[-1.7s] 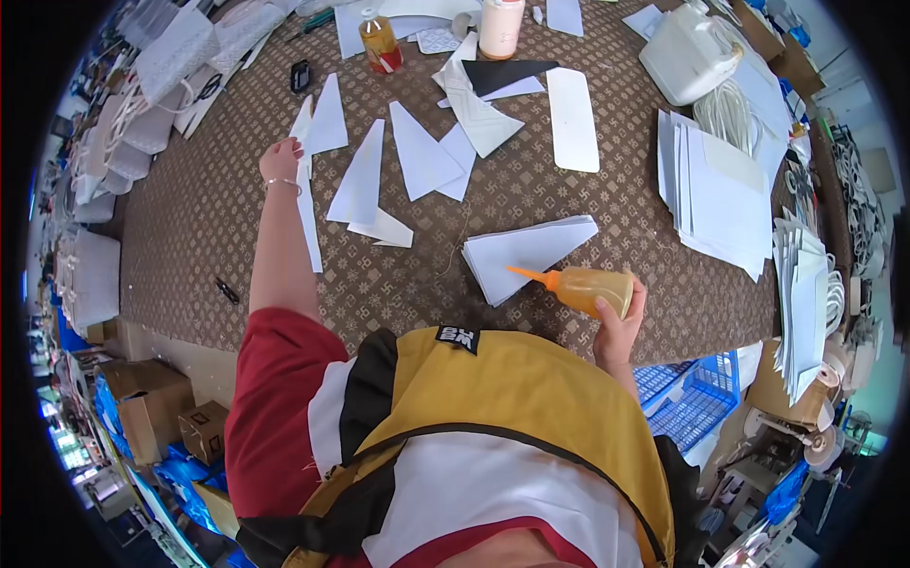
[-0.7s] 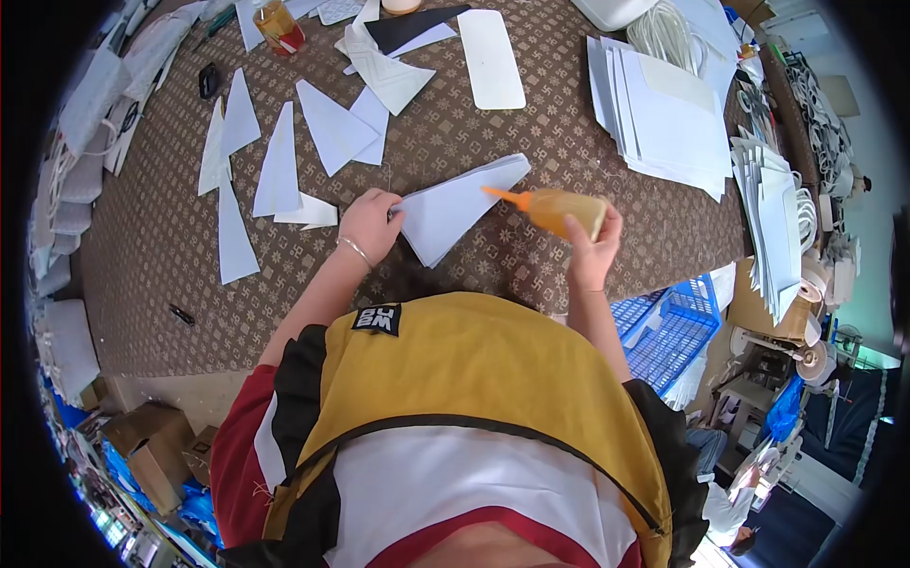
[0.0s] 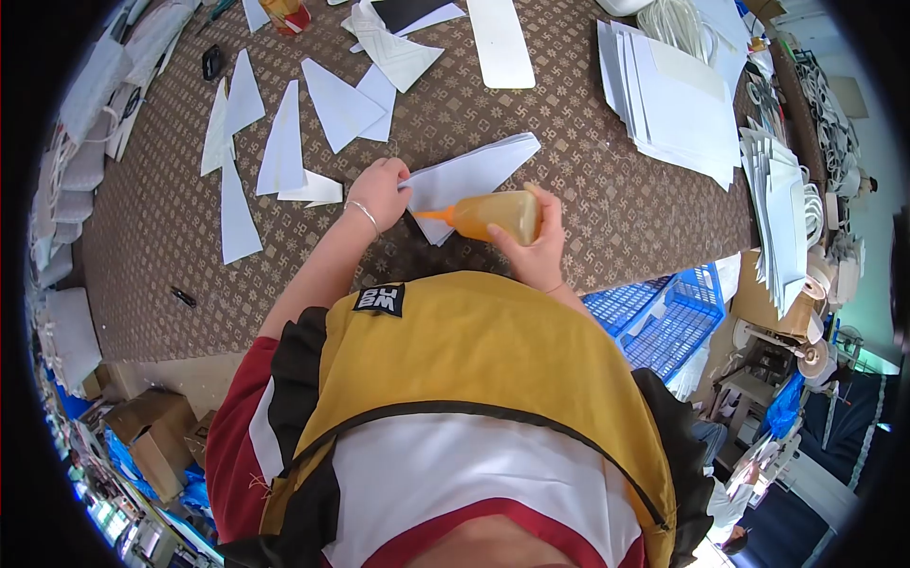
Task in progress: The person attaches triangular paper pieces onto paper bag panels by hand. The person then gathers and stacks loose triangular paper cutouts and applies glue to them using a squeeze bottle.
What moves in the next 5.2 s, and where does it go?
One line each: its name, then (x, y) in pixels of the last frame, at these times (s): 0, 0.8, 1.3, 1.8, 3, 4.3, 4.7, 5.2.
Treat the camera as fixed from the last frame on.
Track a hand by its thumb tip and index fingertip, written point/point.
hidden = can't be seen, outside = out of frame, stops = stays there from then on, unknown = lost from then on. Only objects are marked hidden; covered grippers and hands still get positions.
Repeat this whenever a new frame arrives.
glue squeeze bottle with orange nozzle: (489, 216) (538, 197) (506, 216) (535, 207) (517, 209) (605, 184) (575, 180) (534, 195)
white triangular paper piece: (461, 180) (461, 180) (460, 178) (201, 257) stops
left hand: (406, 188)/(403, 176) (406, 189)/(406, 179) (406, 193)/(405, 183) (197, 286)/(194, 285) (412, 196)/(407, 177) (269, 242)/(264, 234) (414, 200)/(401, 185) (413, 200)/(398, 188)
right hand: (496, 226)/(531, 187) (545, 204)/(583, 178) (526, 224)/(557, 187) (552, 214)/(576, 183) (530, 213)/(562, 188) (614, 188)/(641, 182) (582, 183)/(612, 171) (530, 208)/(566, 174)

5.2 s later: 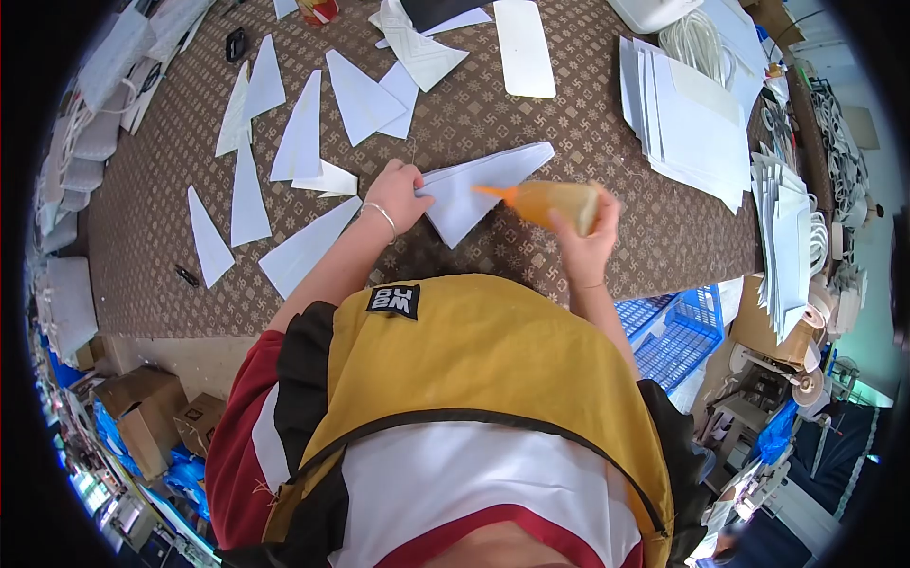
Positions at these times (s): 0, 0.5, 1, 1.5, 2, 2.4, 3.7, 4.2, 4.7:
glue squeeze bottle with orange nozzle: (549, 203) (537, 208) (512, 227) (580, 209) (554, 209) (534, 210) (505, 222) (582, 210) (617, 197)
white triangular paper piece: (471, 192) (471, 192) (480, 183) (473, 87) stops
white triangular paper piece: hidden hidden hidden (473, 186) (473, 186) (473, 186) (475, 183) (447, 64) (431, 55)
left hand: (428, 199)/(414, 186) (428, 201)/(420, 188) (430, 193)/(423, 184) (431, 128)/(423, 114) (426, 199)/(421, 176) (426, 199)/(421, 178) (426, 197)/(424, 175) (403, 85)/(402, 83) (431, 176)/(421, 165)
right hand: (544, 215)/(582, 185) (542, 217)/(579, 187) (524, 238)/(558, 198) (593, 216)/(622, 196) unknown

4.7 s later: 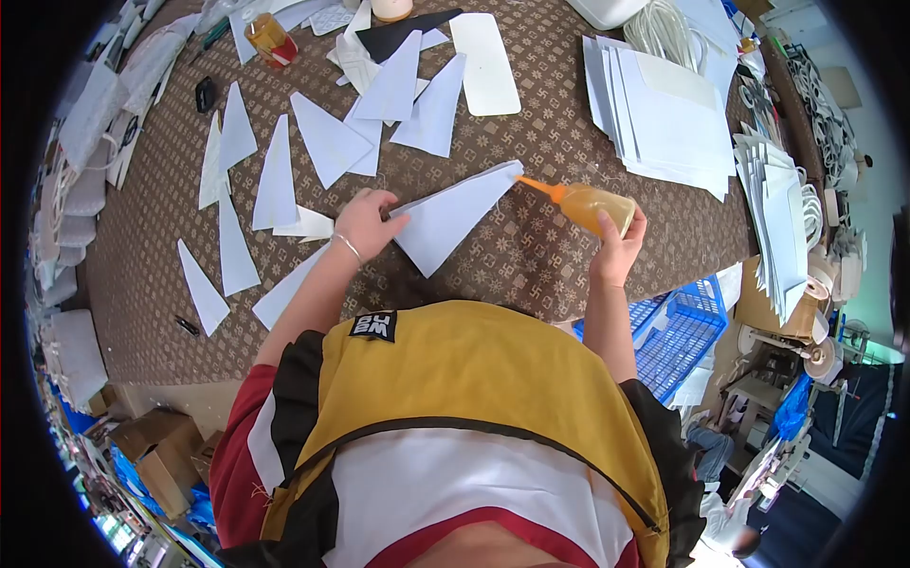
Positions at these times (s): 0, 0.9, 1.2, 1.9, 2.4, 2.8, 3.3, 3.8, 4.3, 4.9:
glue squeeze bottle with orange nozzle: (591, 209) (523, 225) (505, 236) (486, 251) (534, 226) (519, 219) (577, 208) (595, 202) (601, 225) (584, 229)
white triangular paper piece: (448, 217) (448, 217) (448, 217) (451, 212) (286, 116) (192, 180) (199, 185) stops
narrow white triangular paper piece: hidden hidden hidden hidden (448, 216) (448, 216) (448, 216) (448, 216) (453, 210) (442, 185)
left hand: (401, 212)/(391, 201) (405, 229)/(395, 215) (405, 229)/(396, 214) (405, 228)/(398, 214) (269, 157)/(266, 155) (177, 209)/(178, 209) (390, 226)/(381, 210) (420, 241)/(407, 209) (423, 239)/(408, 218) (415, 216)/(395, 217)
right hand: (600, 213)/(626, 201) (523, 235)/(557, 201) (515, 240)/(554, 207) (500, 259)/(527, 217) (549, 236)/(570, 202) (532, 226)/(552, 191) (587, 214)/(612, 197) (613, 209)/(619, 193) (625, 240)/(606, 211) (610, 238)/(580, 207)

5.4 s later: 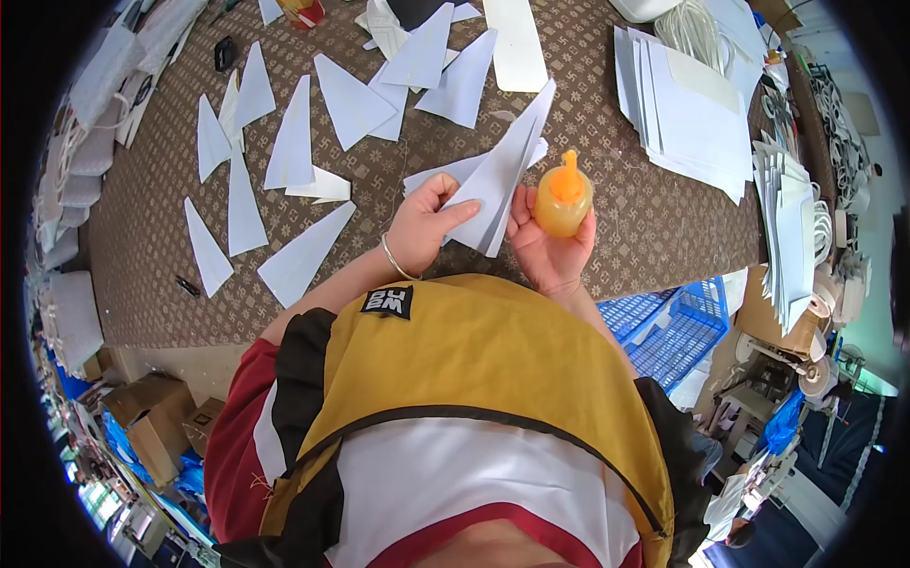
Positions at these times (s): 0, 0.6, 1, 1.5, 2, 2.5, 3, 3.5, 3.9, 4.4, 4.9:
glue squeeze bottle with orange nozzle: (563, 199) (545, 204) (565, 205) (546, 198) (609, 192) (606, 179) (511, 211) (526, 204) (591, 178) (601, 177) (542, 208)
narrow white triangular paper piece: (499, 177) (479, 180) (443, 138) (156, 185) (169, 176) stops
left hand: (477, 208)/(457, 206) (494, 233)/(500, 205) (444, 197)/(438, 167) (165, 189)/(167, 186) (433, 203)/(421, 171) (433, 207)/(417, 174) (418, 195)/(414, 176) (417, 192)/(418, 176) (417, 193)/(421, 175) (417, 193)/(422, 174) (416, 198)/(418, 184)
right hand: (591, 203)/(552, 177) (579, 202)/(538, 176) (592, 214)/(551, 178) (581, 202)/(536, 178) (634, 201)/(627, 186) (617, 181)/(637, 179) (519, 212)/(547, 188) (530, 208)/(564, 182) (582, 184)/(615, 171) (598, 180)/(628, 172) (554, 211)/(574, 188)

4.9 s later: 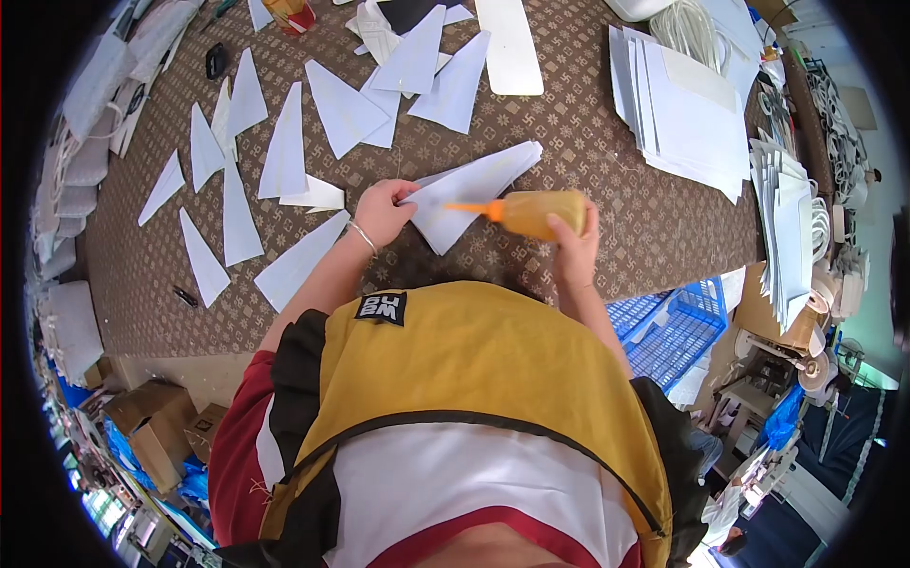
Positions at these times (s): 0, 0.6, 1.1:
glue squeeze bottle with orange nozzle: (537, 214) (587, 214) (612, 202)
white triangular paper piece: (462, 192) (511, 82) (518, 72)
left hand: (410, 205)/(412, 191) (471, 106)/(469, 95) (409, 200)/(402, 179)
right hand: (549, 218)/(569, 193) (612, 220)/(605, 202) (624, 204)/(638, 199)

